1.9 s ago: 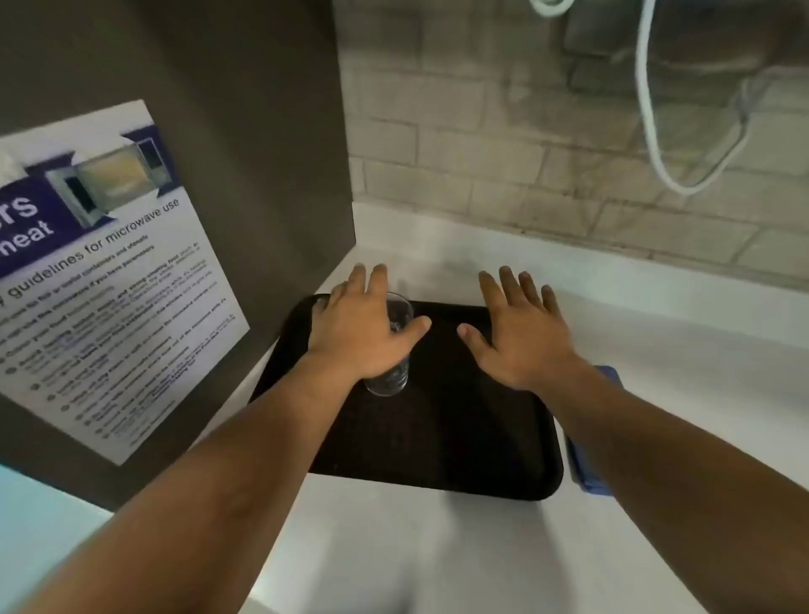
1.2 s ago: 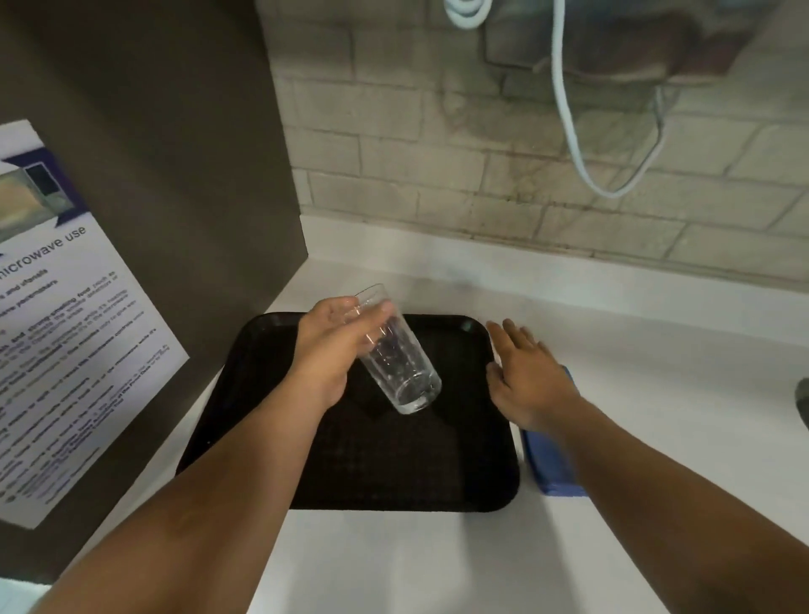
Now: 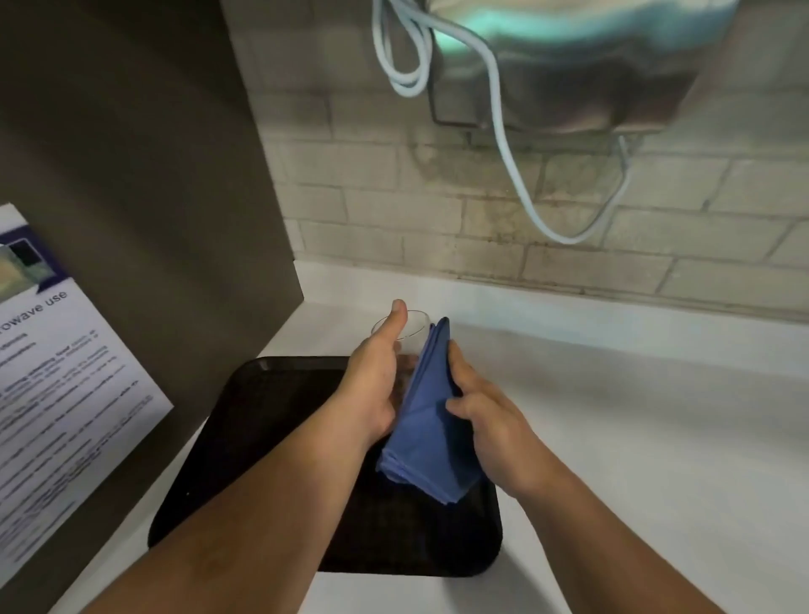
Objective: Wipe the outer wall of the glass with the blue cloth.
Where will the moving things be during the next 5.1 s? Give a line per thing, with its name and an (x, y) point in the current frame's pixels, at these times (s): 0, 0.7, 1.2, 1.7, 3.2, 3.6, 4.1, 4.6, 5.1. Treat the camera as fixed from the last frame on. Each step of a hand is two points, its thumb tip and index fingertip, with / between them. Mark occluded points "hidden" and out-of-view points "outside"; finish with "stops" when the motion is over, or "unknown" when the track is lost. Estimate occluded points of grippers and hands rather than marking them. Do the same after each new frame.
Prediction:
clear drinking glass: (407, 361) (361, 354) (363, 352) (366, 357) (364, 348) (354, 343) (359, 350) (365, 357) (361, 344)
blue cloth: (431, 424) (351, 412) (352, 405) (356, 414) (354, 413) (370, 402) (365, 378) (360, 364) (352, 374)
left hand: (407, 299)/(417, 340) (354, 285)/(371, 326) (354, 282)/(372, 323) (361, 286)/(377, 328) (338, 286)/(373, 330) (322, 277)/(368, 320) (334, 276)/(377, 318) (354, 289)/(401, 324) (334, 276)/(385, 324)
right hand: (443, 409)/(425, 345) (357, 375)/(360, 346) (356, 367)/(361, 340) (358, 375)/(370, 342) (353, 370)/(363, 340) (388, 351)/(357, 363) (387, 330)/(357, 338) (377, 315)/(374, 316) (351, 332)/(369, 290)

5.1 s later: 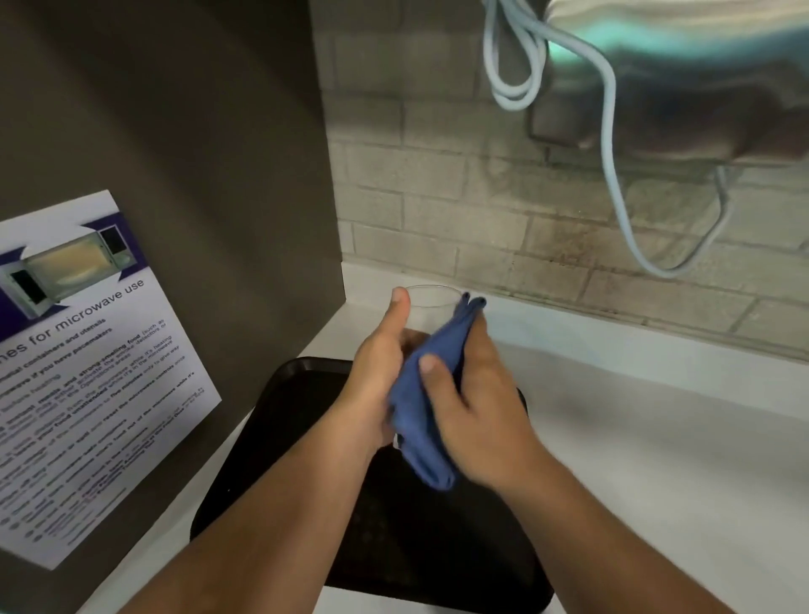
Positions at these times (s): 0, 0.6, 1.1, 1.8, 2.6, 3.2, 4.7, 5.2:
clear drinking glass: (430, 361) (431, 372) (430, 371) (438, 369) (431, 357) (435, 363) (421, 350) (412, 347)
blue cloth: (430, 395) (434, 358) (434, 356) (448, 353) (433, 374) (442, 343) (422, 392) (417, 393)
left hand: (406, 287)/(449, 340) (409, 291)/(459, 337) (405, 288)/(466, 334) (424, 301)/(456, 326) (405, 299)/(445, 336) (404, 297)/(444, 329) (389, 281)/(425, 326) (377, 284)/(425, 326)
right hand: (427, 349)/(442, 305) (451, 309)/(439, 303) (448, 306)/(441, 297) (467, 304)/(441, 308) (440, 323)/(438, 313) (465, 293)/(439, 304) (426, 340)/(426, 319) (418, 347)/(423, 314)

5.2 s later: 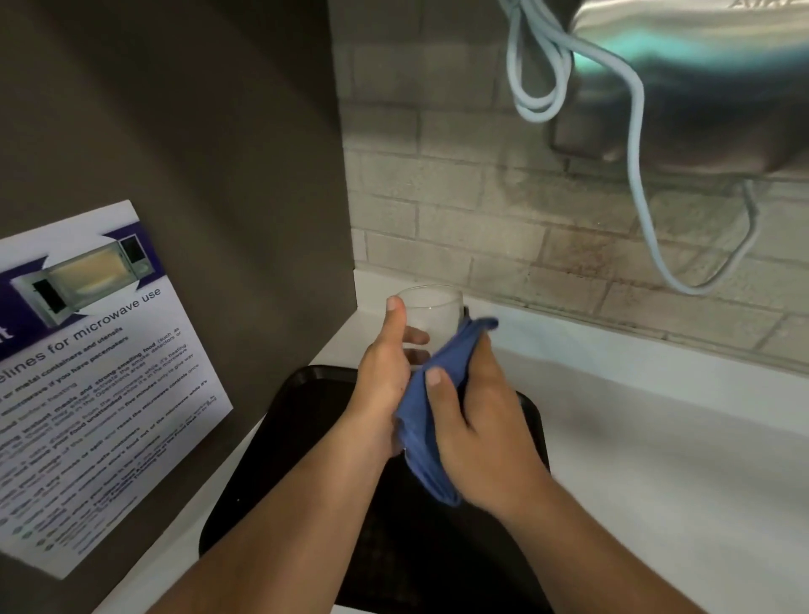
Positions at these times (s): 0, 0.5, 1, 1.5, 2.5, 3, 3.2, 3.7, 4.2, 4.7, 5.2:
clear drinking glass: (426, 361) (433, 359) (455, 390) (425, 359) (431, 357) (446, 371) (447, 370) (438, 360) (442, 357) (448, 375) (442, 366)
blue cloth: (432, 410) (439, 433) (461, 359) (441, 432) (447, 420) (450, 369) (447, 362) (439, 396) (444, 408) (458, 357) (448, 362)
left hand: (391, 296)/(440, 339) (396, 293)/(438, 338) (429, 315)/(453, 345) (394, 286)/(435, 335) (390, 287)/(439, 332) (432, 300)/(461, 324) (429, 297)/(464, 322) (408, 296)/(440, 332) (409, 290)/(448, 330) (418, 298)/(469, 333) (413, 294)/(452, 329)
right hand: (434, 363)/(439, 328) (447, 387)/(432, 367) (484, 308)/(466, 319) (448, 378)/(429, 381) (470, 356)/(433, 376) (462, 318)/(455, 318) (466, 302)/(452, 316) (440, 345)/(444, 324) (463, 352)/(449, 357) (487, 302)/(451, 333) (466, 300)/(447, 316)

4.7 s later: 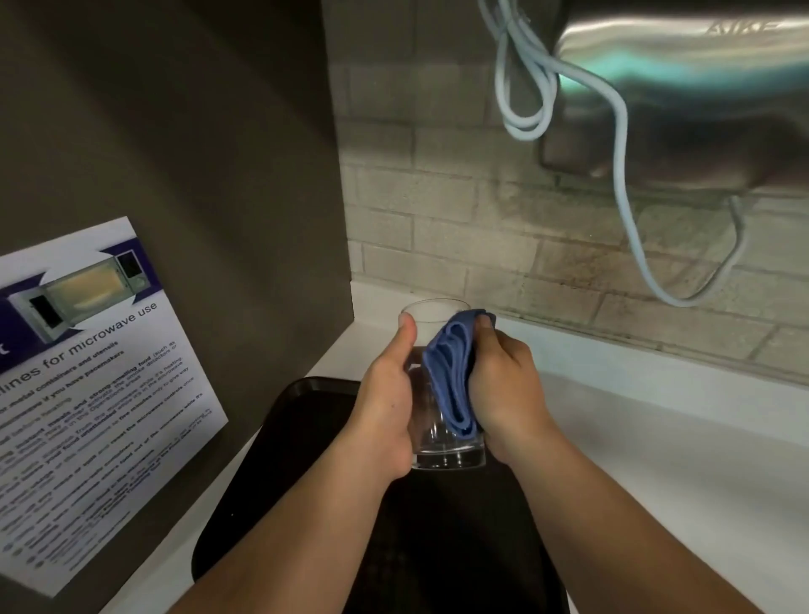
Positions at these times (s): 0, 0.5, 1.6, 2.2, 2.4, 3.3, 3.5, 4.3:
clear drinking glass: (442, 387) (437, 379) (426, 360) (416, 355) (430, 373) (413, 370) (432, 389) (429, 377)
blue cloth: (453, 370) (442, 375) (457, 378) (429, 421) (429, 397) (418, 438) (434, 371) (434, 364)
left hand: (412, 311)/(464, 346) (408, 308)/(447, 341) (391, 291)/(453, 333) (375, 292)/(432, 339) (398, 305)/(440, 345) (392, 303)/(422, 351) (402, 312)/(448, 343) (395, 297)/(448, 334)
right hand: (481, 315)/(445, 345) (460, 314)/(441, 329) (467, 316)/(426, 355) (439, 362)/(417, 367) (428, 348)/(434, 326) (414, 394)/(428, 342) (453, 313)/(439, 327) (461, 299)/(437, 310)

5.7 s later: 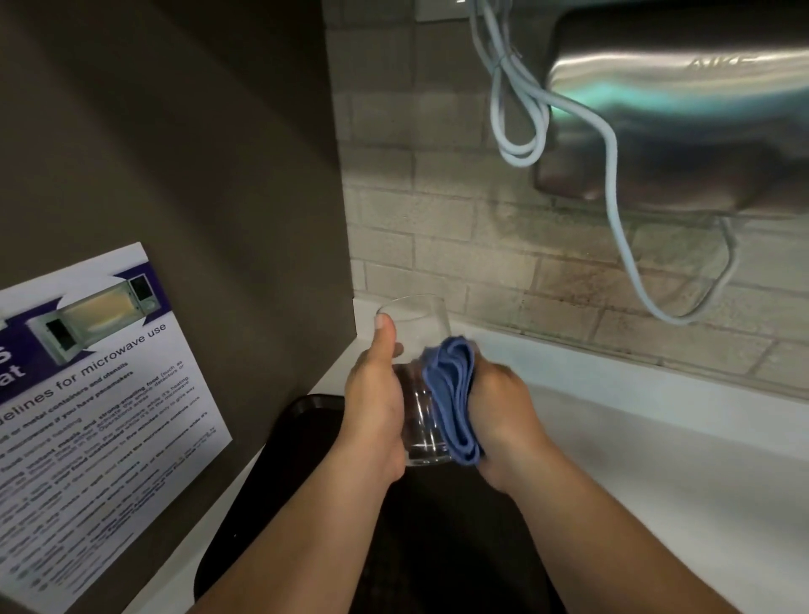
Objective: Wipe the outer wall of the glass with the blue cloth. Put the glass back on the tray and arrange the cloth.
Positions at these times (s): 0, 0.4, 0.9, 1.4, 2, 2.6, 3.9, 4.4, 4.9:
clear drinking glass: (421, 382) (423, 383) (417, 381) (371, 388) (378, 463) stops
blue cloth: (451, 398) (421, 431) (457, 394) (436, 469) (472, 437) (488, 464) (628, 472) (629, 550) (614, 571)
left hand: (385, 308)/(423, 339) (397, 317)/(434, 356) (439, 327)/(436, 348) (402, 373)/(363, 351) (377, 428)/(359, 380) (505, 449)/(512, 426) (614, 428)/(616, 403) (636, 609)/(625, 610) outside/(594, 501)
right hand: (455, 347)/(426, 377) (430, 380)/(427, 365) (450, 361)/(423, 379) (459, 413)/(420, 436) (492, 411)/(446, 416) (499, 419)/(479, 438) (686, 426)/(666, 417) outside (598, 573)/(599, 504)

